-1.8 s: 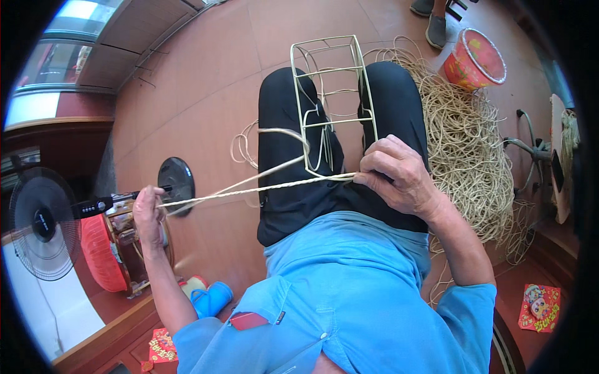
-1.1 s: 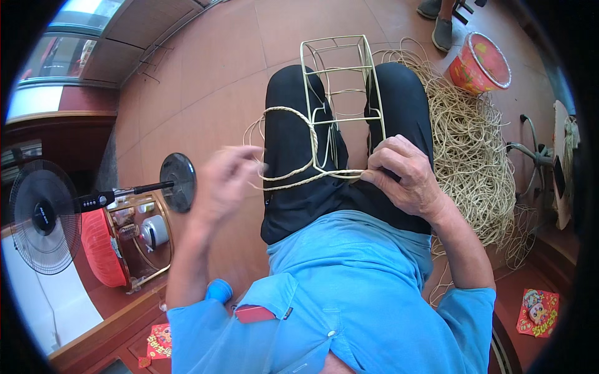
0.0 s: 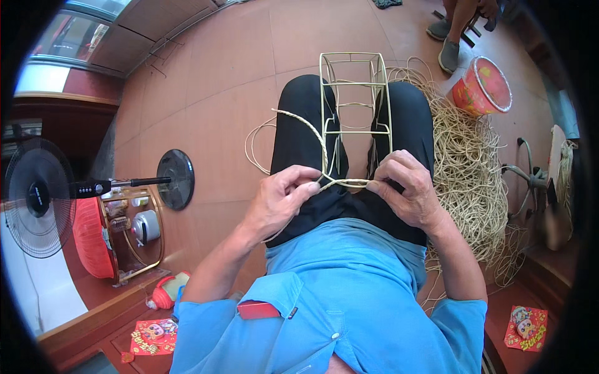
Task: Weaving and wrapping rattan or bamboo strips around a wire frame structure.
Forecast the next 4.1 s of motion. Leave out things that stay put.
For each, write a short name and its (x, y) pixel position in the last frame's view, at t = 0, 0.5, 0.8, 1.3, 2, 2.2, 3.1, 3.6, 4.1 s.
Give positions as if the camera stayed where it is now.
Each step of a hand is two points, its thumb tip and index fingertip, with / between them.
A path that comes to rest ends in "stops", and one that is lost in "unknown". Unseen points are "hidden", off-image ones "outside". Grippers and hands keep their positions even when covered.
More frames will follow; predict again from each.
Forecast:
long rattan strand: (323, 187) (314, 199) (311, 198) (283, 198) (364, 169) (371, 159) (373, 151) (367, 151) (320, 144)
left hand: (307, 181)/(310, 170) (299, 194)/(301, 193) (295, 197)/(298, 193) (147, 235)/(145, 232) (355, 161)/(352, 154) (363, 135)/(358, 128) (367, 123)/(360, 120) (352, 124)/(349, 122) (367, 201)/(373, 176)
right hand: (370, 185)/(382, 182) (370, 186)/(383, 181) (368, 186)/(381, 182) (368, 186)/(381, 181) (372, 185)/(382, 177) (387, 180)/(396, 157) (386, 181)/(383, 167) (378, 188)/(372, 177) (375, 187)/(375, 178)

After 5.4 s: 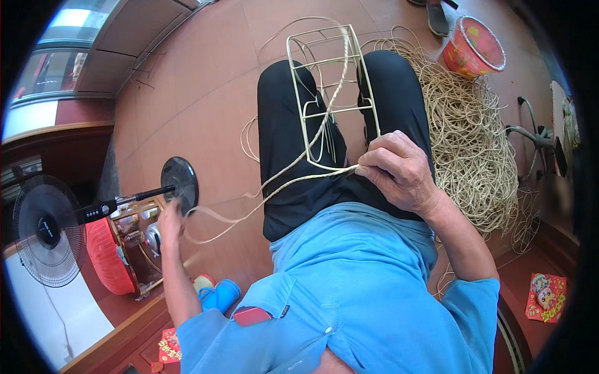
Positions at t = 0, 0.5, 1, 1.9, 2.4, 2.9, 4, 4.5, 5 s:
gold wire basket frame: (333, 95) (331, 93) (327, 90) (330, 95) (327, 93) (330, 94) (338, 108) (337, 116) (334, 84)
long rattan strand: (276, 192) (285, 190) (251, 190) (287, 187) (351, 152) (352, 133) (354, 101) (353, 109) (353, 64)
left hand: (179, 211)/(177, 206) (227, 180)/(226, 187) (126, 268)/(130, 274) (231, 174)/(228, 159) (341, 140)/(331, 134) (343, 105)/(326, 95) (338, 36)/(335, 39) (341, 42)/(339, 46) outside/(335, 5)
right hand: (357, 171)/(366, 165) (357, 169)/(367, 164) (355, 169)/(366, 165) (354, 169)/(365, 164) (369, 163)/(374, 140) (368, 140)/(378, 127) (370, 181)/(379, 177) (370, 186)/(378, 183) (388, 165)/(389, 162)

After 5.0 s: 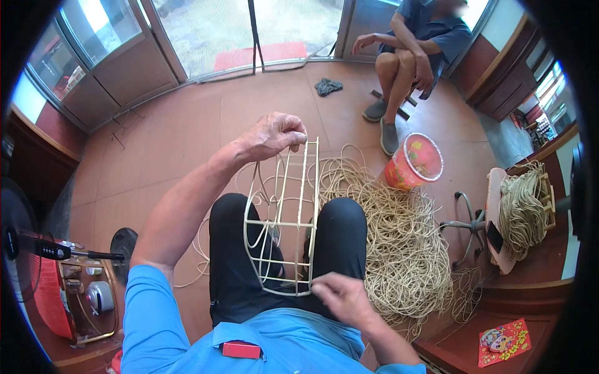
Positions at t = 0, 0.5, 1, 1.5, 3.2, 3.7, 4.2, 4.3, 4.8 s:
gold wire basket frame: (283, 217) (302, 173) (287, 220) (288, 228) (286, 231) (287, 236) (283, 235) (284, 234) (280, 225)
long rattan strand: (301, 201) (315, 211) (303, 228) (306, 217) (293, 193) (297, 176) (205, 208) (198, 214) (217, 177)
left hand: (302, 138)/(299, 144) (312, 198)/(309, 194) (295, 227)/(292, 224) (307, 161)/(299, 155) (285, 182)/(282, 177) (295, 173)/(291, 166) (144, 244)/(139, 232) (125, 261)/(121, 252) (149, 270)/(141, 257)
right hand: (318, 284)/(319, 281) (330, 188)/(327, 185) (309, 253)/(314, 249) (307, 277)/(312, 272) (300, 166)/(304, 163) (295, 177)/(301, 175) (294, 169)/(300, 172) (296, 167)/(303, 168) (297, 159)/(304, 162)

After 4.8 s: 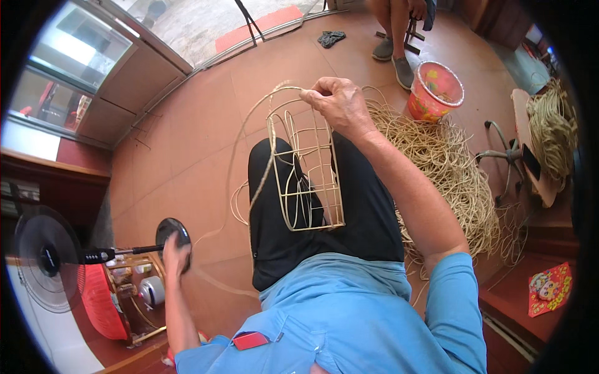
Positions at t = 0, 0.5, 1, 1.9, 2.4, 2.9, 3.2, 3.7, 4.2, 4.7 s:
gold wire basket frame: (307, 164) (316, 165) (315, 165) (315, 161) (316, 169) (317, 167) (317, 167) (319, 169) (324, 166) (312, 169)
long rattan strand: (239, 136) (233, 197) (310, 120) (330, 139) (335, 181) (335, 181) (335, 179) (336, 174) (340, 171) (329, 178)
left hand: (191, 247)/(182, 236) (201, 218)/(201, 221) (307, 132)/(305, 115) (328, 172)/(325, 171) (326, 247)/(333, 227) (328, 253)/(336, 234) (327, 250)/(337, 232) (329, 250)/(336, 233) (329, 251)/(338, 234) (322, 250)/(330, 236)
right hand: (308, 95)/(317, 99) (314, 93)/(316, 93) (322, 98)/(318, 100) (333, 100)/(333, 99) (349, 206)/(352, 197) (343, 212)/(348, 212) (339, 201)/(337, 197) (335, 190)/(328, 193) (335, 215)/(338, 217) (332, 225)/(335, 219)

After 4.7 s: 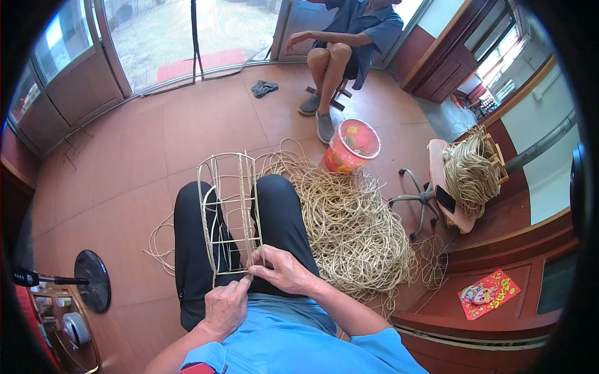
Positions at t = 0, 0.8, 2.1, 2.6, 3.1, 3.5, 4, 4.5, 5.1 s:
gold wire basket frame: (230, 215) (228, 215) (223, 215) (230, 214) (236, 192) (230, 182) stops
long rattan strand: (246, 224) (242, 225) (178, 310) (213, 298) (244, 207) (240, 154) (242, 176) (246, 185) (243, 189)
left hand: (243, 291)/(250, 279) (244, 291)/(247, 282) (87, 328)/(94, 324) (125, 300)/(125, 298) (239, 254)/(238, 248) (232, 204)/(233, 197) (234, 226)/(241, 205) (239, 250)/(245, 223) (244, 278)/(250, 260)
right hand: (250, 268)/(253, 263) (248, 273)/(251, 259) (247, 271)/(248, 259) (249, 271)/(250, 258) (243, 234)/(245, 224) (237, 173)/(235, 170) (256, 192)/(254, 186) (257, 211)/(263, 205) (259, 235)/(260, 233)

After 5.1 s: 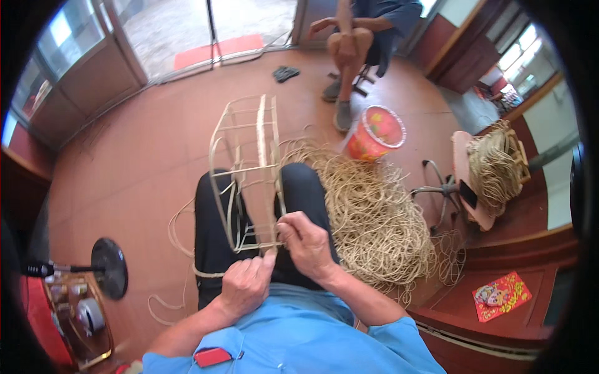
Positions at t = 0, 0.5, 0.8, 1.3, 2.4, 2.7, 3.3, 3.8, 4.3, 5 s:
gold wire basket frame: (248, 173) (253, 179) (253, 184) (254, 184) (254, 196) stops
long rattan strand: (265, 178) (268, 165) (268, 165) (269, 185) (269, 200) (271, 208) (270, 215) (271, 221) (250, 257) (245, 248)
left hand: (264, 268)/(271, 251) (256, 206)/(265, 191) (256, 202)/(263, 188) (257, 243)/(266, 219) (253, 243)/(261, 226) (259, 262)/(267, 245) (247, 261)/(263, 254) (245, 257)/(255, 247) (273, 270)/(271, 265) (272, 279)/(268, 281)
right hand: (280, 225)/(282, 223) (276, 151)/(274, 163) (271, 145)/(270, 154) (282, 200)/(286, 199) (303, 199)/(297, 202) (288, 257)/(275, 248) (280, 255)/(265, 243) (278, 253)/(272, 254) (275, 273)/(273, 278) (278, 258)/(274, 248)

